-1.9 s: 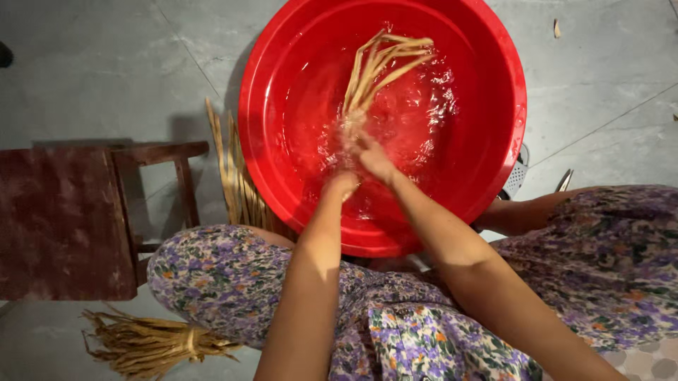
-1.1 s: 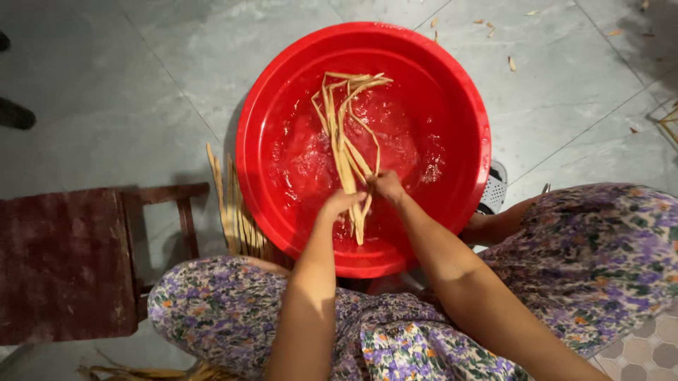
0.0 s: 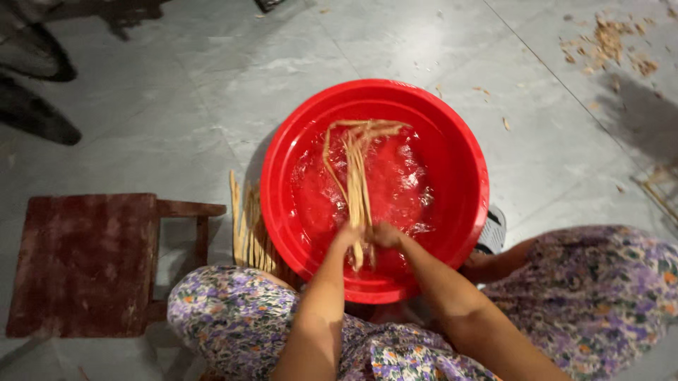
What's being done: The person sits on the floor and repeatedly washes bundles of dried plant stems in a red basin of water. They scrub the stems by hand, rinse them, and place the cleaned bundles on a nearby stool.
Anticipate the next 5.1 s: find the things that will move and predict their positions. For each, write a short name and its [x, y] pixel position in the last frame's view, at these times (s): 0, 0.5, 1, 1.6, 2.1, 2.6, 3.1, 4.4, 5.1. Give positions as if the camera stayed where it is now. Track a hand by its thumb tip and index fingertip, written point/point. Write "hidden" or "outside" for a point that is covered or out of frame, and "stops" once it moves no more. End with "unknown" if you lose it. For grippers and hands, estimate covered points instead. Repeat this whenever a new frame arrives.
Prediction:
bundle of dried plant stems: [357, 180] [355, 170] [363, 182] [381, 218] [388, 212] [306, 154] [362, 169] [376, 178] [337, 185]
left hand: [371, 215]/[363, 211] [364, 197]/[362, 201] [378, 219]/[383, 215] [373, 234]/[374, 230] [386, 229]/[387, 236] [328, 151]/[319, 139] [378, 203]/[380, 221] [398, 223]/[390, 229] [330, 204]/[329, 211]
right hand: [359, 236]/[361, 237] [372, 213]/[365, 211] [365, 208]/[363, 215] [426, 153]/[423, 143] [387, 173]/[380, 172] [381, 166]/[359, 166] [365, 179]/[360, 179] [365, 193]/[360, 203] [421, 147]/[394, 158]

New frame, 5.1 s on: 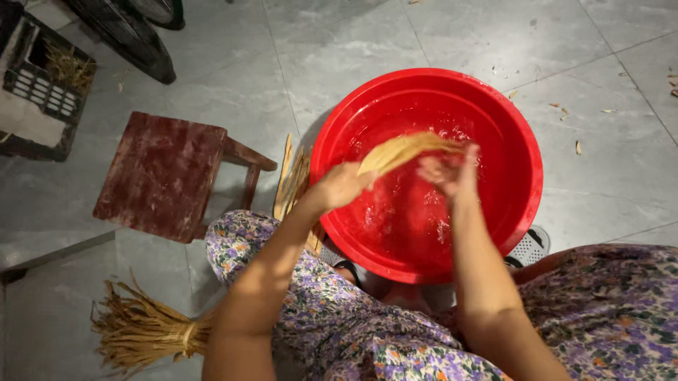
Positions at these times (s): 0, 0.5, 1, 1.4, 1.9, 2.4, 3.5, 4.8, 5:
bundle of dried plant stems: [387, 156] [411, 187] [382, 143] [61, 165] [152, 174] [162, 183] [148, 190] stops
bundle of dried plant stems: hidden hidden hidden hidden hidden hidden [275, 196] [437, 156] [410, 204]
left hand: [375, 174]/[373, 182] [395, 205]/[386, 207] [353, 163]/[341, 169] [69, 126]/[74, 137] [184, 182]/[189, 194] [189, 214]/[218, 234] [278, 202]/[271, 203] [437, 159]/[432, 155] [408, 216]/[401, 210]
right hand: [477, 145]/[447, 152] [467, 149]/[467, 145] [481, 134]/[454, 134] [449, 157]/[440, 155] [432, 162]/[425, 161] [441, 171]/[434, 169] [415, 182]/[412, 186] [496, 131]/[497, 128] [442, 176]/[440, 179]

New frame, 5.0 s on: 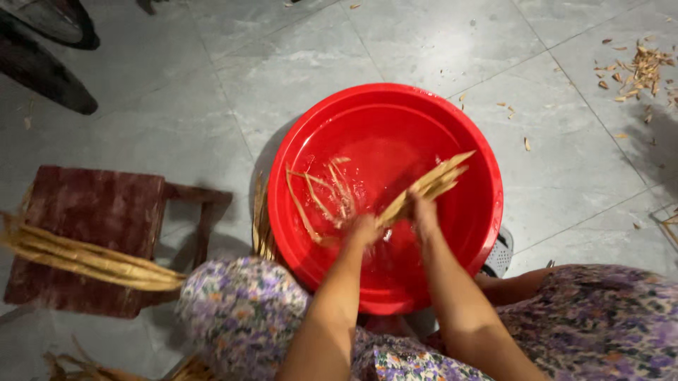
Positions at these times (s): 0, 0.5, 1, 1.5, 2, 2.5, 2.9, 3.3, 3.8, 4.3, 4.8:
bundle of dried plant stems: [383, 217] [376, 247] [391, 190] [397, 183] [405, 201] [409, 197] [413, 188] [382, 168] [376, 160] [385, 170] [394, 168]
left hand: [383, 229]/[375, 223] [373, 256]/[365, 249] [374, 151]/[380, 144] [388, 159]/[409, 155] [397, 163]/[416, 159] [404, 160]/[419, 155] [405, 157]/[426, 153] [372, 136]/[387, 137] [369, 157]/[386, 157] [374, 158]/[394, 153] [393, 148]/[396, 142]
right hand: [412, 187]/[410, 190] [412, 204]/[408, 208] [386, 165]/[401, 150] [392, 161]/[399, 134] [401, 153]/[421, 130] [409, 152]/[421, 130] [401, 150]/[414, 125] [392, 163]/[397, 144] [378, 174]/[374, 159] [389, 168]/[390, 150] [404, 153]/[401, 141]

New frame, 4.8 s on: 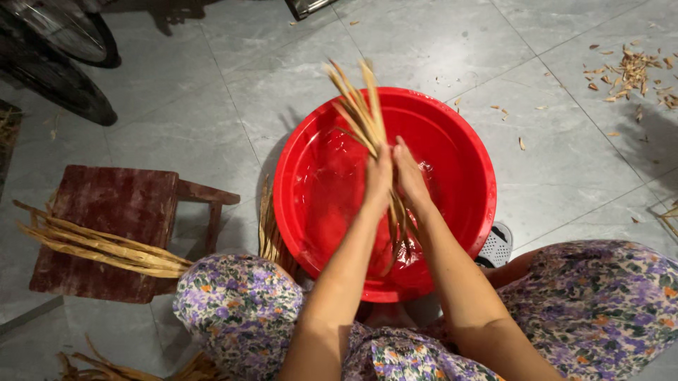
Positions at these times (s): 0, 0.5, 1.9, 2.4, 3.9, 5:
bundle of dried plant stems: [386, 164] [382, 170] [372, 156] [341, 155] [353, 156] [339, 167]
left hand: [384, 144]/[388, 141] [366, 162]/[389, 165] [383, 165]/[393, 172] [377, 163]/[380, 164] [386, 171]/[407, 169] [378, 171]/[384, 169]
right hand: [393, 147]/[391, 138] [379, 165]/[376, 169] [382, 179]/[381, 192] [407, 181]/[400, 179] [400, 170]/[407, 154] [396, 183]/[384, 176]

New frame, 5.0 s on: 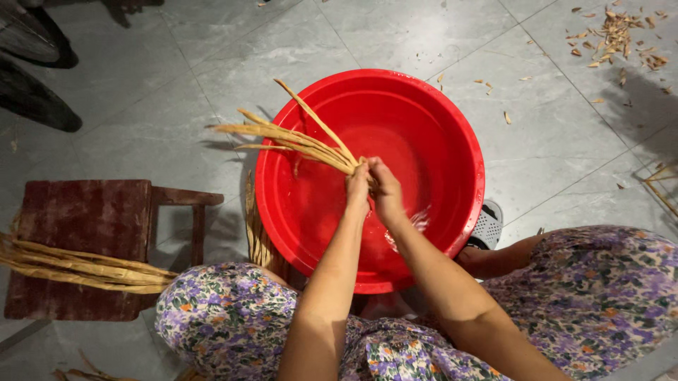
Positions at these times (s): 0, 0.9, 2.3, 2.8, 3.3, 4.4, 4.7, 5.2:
bundle of dried plant stems: [323, 153] [361, 153] [371, 156] [399, 165] [387, 173] [381, 175] [376, 174] [383, 174]
left hand: [363, 155]/[370, 152] [394, 170]/[402, 178] [363, 155]/[380, 156] [378, 155]/[403, 169] [377, 152]/[390, 147] [402, 155]/[399, 153] [365, 131]/[369, 118] [364, 137]/[381, 131]
right hand: [383, 165]/[370, 159] [388, 160]/[387, 167] [370, 163]/[374, 144] [398, 140]/[393, 141] [384, 148]/[398, 132] [396, 98]/[381, 85] [374, 119]/[376, 98] [379, 130]/[386, 109]

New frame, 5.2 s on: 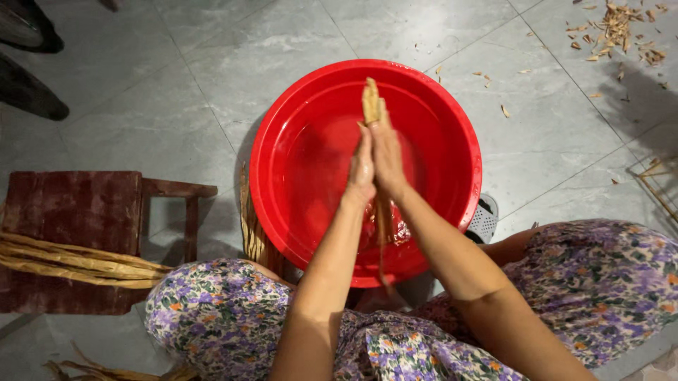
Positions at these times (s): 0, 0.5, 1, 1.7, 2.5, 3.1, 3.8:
bundle of dried plant stems: [378, 169] [386, 147] [386, 135] [377, 220] [422, 109] [362, 188] [390, 135]
left hand: [359, 131]/[376, 125] [394, 130]/[377, 92] [360, 158]/[356, 138] [361, 223]/[344, 206] [332, 156]/[313, 133] [366, 221]/[376, 190] [415, 135]/[407, 109]
right hand: [374, 124]/[382, 101] [379, 127]/[376, 113] [421, 102]/[424, 100] [411, 196]/[424, 204] [521, 70]/[496, 79] [396, 193]/[403, 195] [411, 98]/[407, 106]

